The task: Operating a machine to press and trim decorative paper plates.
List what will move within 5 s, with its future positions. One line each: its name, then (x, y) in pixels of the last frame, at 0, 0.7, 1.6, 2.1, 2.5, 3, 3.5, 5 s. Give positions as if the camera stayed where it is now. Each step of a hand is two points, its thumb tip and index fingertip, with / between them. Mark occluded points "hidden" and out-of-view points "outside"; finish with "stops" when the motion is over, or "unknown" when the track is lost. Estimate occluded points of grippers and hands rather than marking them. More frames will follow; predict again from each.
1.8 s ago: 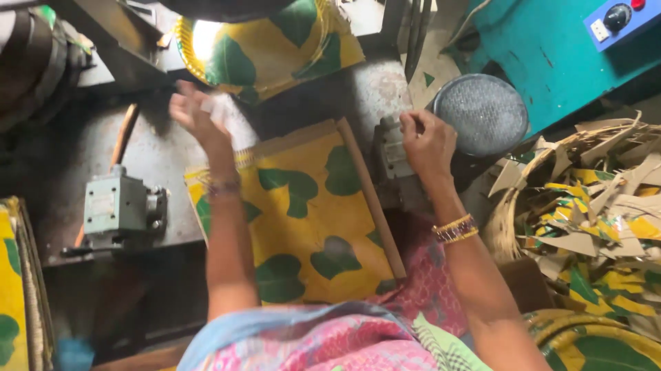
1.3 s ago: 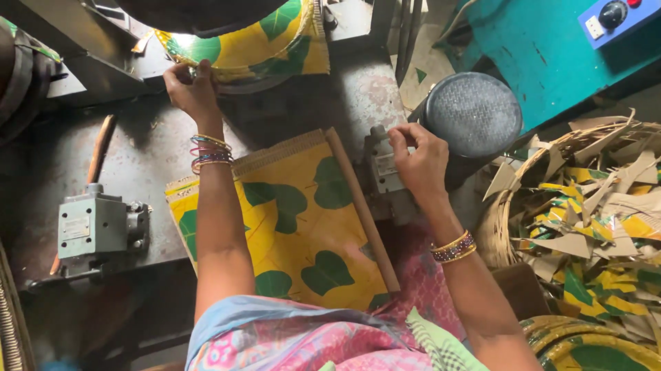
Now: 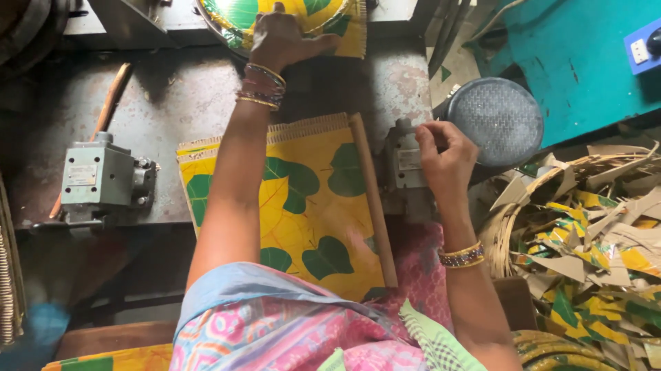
yellow leaf-print paper plate: (279, 15) (295, 65) hidden hidden hidden hidden hidden hidden
black-handled valve lever: (441, 144) (444, 187) (434, 249) (430, 250) (430, 251) (431, 251) (433, 239) (436, 152)
left hand: (336, 46)/(300, 31) (320, 211)/(312, 201) (326, 267)/(320, 259) (322, 273)/(315, 265) (321, 271)/(314, 262) (319, 269)/(312, 261) (314, 260)/(307, 253) (356, 59)/(363, 60)
right hand: (421, 126)/(422, 126) (417, 172)/(420, 174) (409, 226)/(413, 227) (405, 227)/(409, 227) (404, 226)/(409, 228) (406, 227)/(411, 228) (407, 218)/(412, 217) (407, 139)/(417, 133)

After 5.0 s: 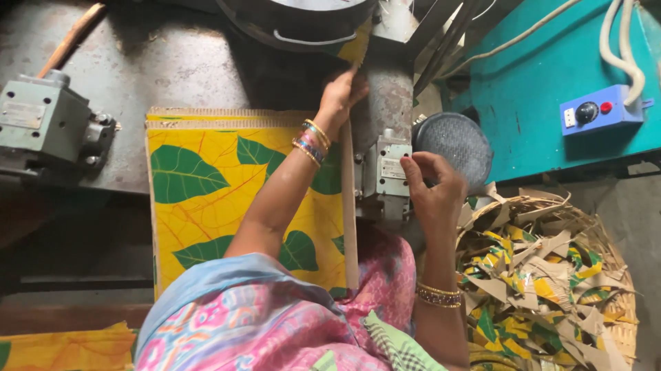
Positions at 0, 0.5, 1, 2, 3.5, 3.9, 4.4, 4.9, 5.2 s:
black-handled valve lever: (431, 177) (425, 152) (427, 151) (430, 151) (420, 228) (414, 240) (410, 235) (409, 221) (401, 215)
left hand: (354, 68)/(360, 71) (354, 54)/(357, 54) (347, 53)/(355, 60) (352, 156)/(351, 154) (388, 291)/(384, 288) (345, 297)/(343, 298) (339, 311)/(336, 311) (331, 319)/(329, 318) (325, 325)/(324, 323)
right hand: (406, 160)/(415, 156) (402, 133)/(411, 141) (405, 132)/(413, 141) (408, 131)/(417, 140) (399, 212)/(393, 206) (393, 220)/(387, 216) (391, 213)/(386, 208) (389, 204)/(383, 202) (382, 197)/(380, 197)

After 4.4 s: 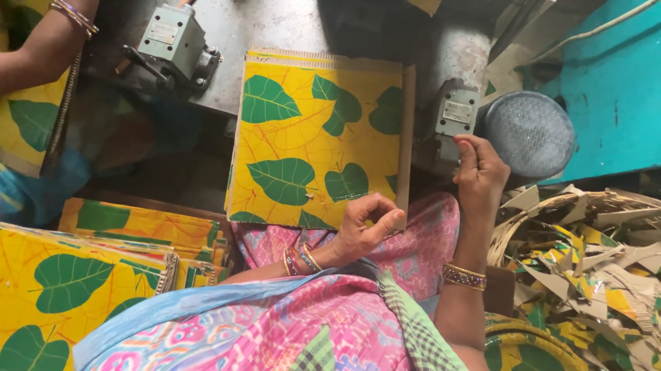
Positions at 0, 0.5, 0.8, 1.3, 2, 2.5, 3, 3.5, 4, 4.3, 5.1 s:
black-handled valve lever: (477, 163) (466, 160) (458, 154) (459, 153) (463, 147) (489, 114) (504, 84) (504, 97) (508, 98) (509, 92) (510, 89)
yellow-green paper offcut: hidden hidden hidden hidden hidden hidden (437, 11) (404, 101) hidden hidden hidden
left hand: (399, 215)/(395, 218) (391, 219)/(388, 221) (386, 220)/(384, 221) (385, 220)/(381, 222) (388, 216)/(382, 218) (395, 121)/(390, 110) (414, 22)/(425, 34) (399, 117)/(388, 137) outside (469, 106)/(467, 75) (425, 41)/outside
right hand: (463, 139)/(458, 137) (460, 137)/(453, 137) (455, 129)/(451, 133) (453, 128)/(449, 128) (450, 127)/(445, 126) (472, 101)/(465, 99) (490, 77)/(487, 77) (489, 81)/(484, 84) (491, 80)/(489, 82) (494, 75)/(492, 74) (491, 72)/(490, 75)

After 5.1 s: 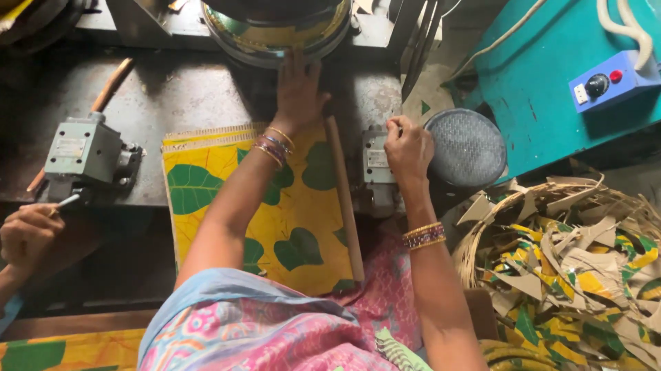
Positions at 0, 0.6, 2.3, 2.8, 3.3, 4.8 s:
yellow leaf-print paper plate: (276, 29) (298, 118) hidden outside stops
yellow leaf-print plate sheet: (258, 211) (258, 211) (258, 211) (253, 214) (263, 214) (271, 152)
black-handled valve lever: (405, 139) (408, 148) (398, 221) (398, 221) (398, 221) hidden
left hand: (329, 98)/(318, 61) (291, 177)/(294, 170) (200, 225)/(161, 212) (195, 253)/(178, 242) (191, 253)/(176, 244) (160, 253)/(149, 224)

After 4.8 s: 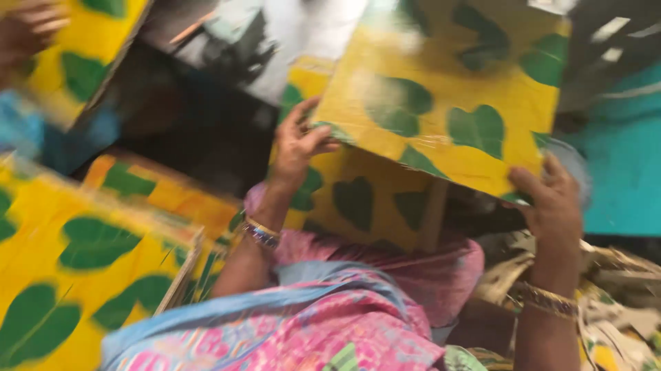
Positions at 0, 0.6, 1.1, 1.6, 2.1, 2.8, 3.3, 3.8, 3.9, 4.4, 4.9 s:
yellow leaf-print plate sheet: (444, 88) outside outside outside stops
black-handled valve lever: hidden hidden hidden hidden (550, 211) (556, 211) (551, 208) (547, 207) (547, 206) (545, 208) (584, 168)
left hand: (327, 129)/(324, 100) outside outside outside (420, 116)/(415, 116) (401, 148)/(397, 147) (387, 152)/(383, 153) (379, 147)/(375, 147) (377, 147)/(373, 147) (370, 142)/(366, 142) (367, 125)/(363, 126)
right hand: (515, 173)/(519, 153) (533, 38)/(557, 18) outside (615, 24)/(640, 5) (539, 199)/(526, 200) (544, 195)/(527, 197) (542, 194)/(524, 197) (540, 190)/(525, 193) (540, 190)/(525, 194) (537, 191)/(524, 193) (569, 149)/(581, 145)

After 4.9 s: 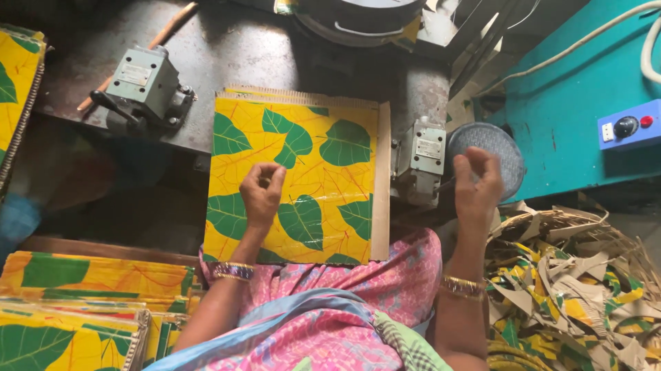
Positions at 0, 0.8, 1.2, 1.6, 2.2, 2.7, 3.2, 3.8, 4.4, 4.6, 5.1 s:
yellow leaf-print plate sheet: (358, 20) (358, 20) (358, 20) (358, 20) (358, 20) (358, 20) (358, 20) (367, 25) (312, 130) (311, 131) outside
black-handled valve lever: (473, 173) hidden hidden hidden (481, 164) (490, 149) (491, 146) (489, 142) (478, 192) stops
yellow-green paper offcut: (284, 6) outside (281, 46) (441, 198) hidden hidden hidden hidden hidden hidden hidden
yellow-green paper offcut: (409, 33) (429, 13) (410, 91) (450, 191) hidden hidden hidden hidden hidden hidden hidden
left hand: (281, 169)/(278, 170) outside (268, 56)/(270, 70) (414, 193)/(427, 186) (368, 179)/(368, 165) (395, 167)/(392, 148) (397, 129)/(391, 86) (395, 78)/(402, 70) (257, 176)/(228, 164) (260, 172)/(249, 164) (261, 188)/(234, 171)
right hand: (460, 157)/(470, 151) (439, 27)/(431, 35) (427, 94)/(427, 108) (461, 207)/(453, 197) (452, 168)/(493, 146) (482, 128)/(480, 128) (484, 126)/(481, 126) (476, 126)/(474, 128) (491, 179)/(515, 168) (439, 207)/(451, 195) (553, 297)/(568, 274)

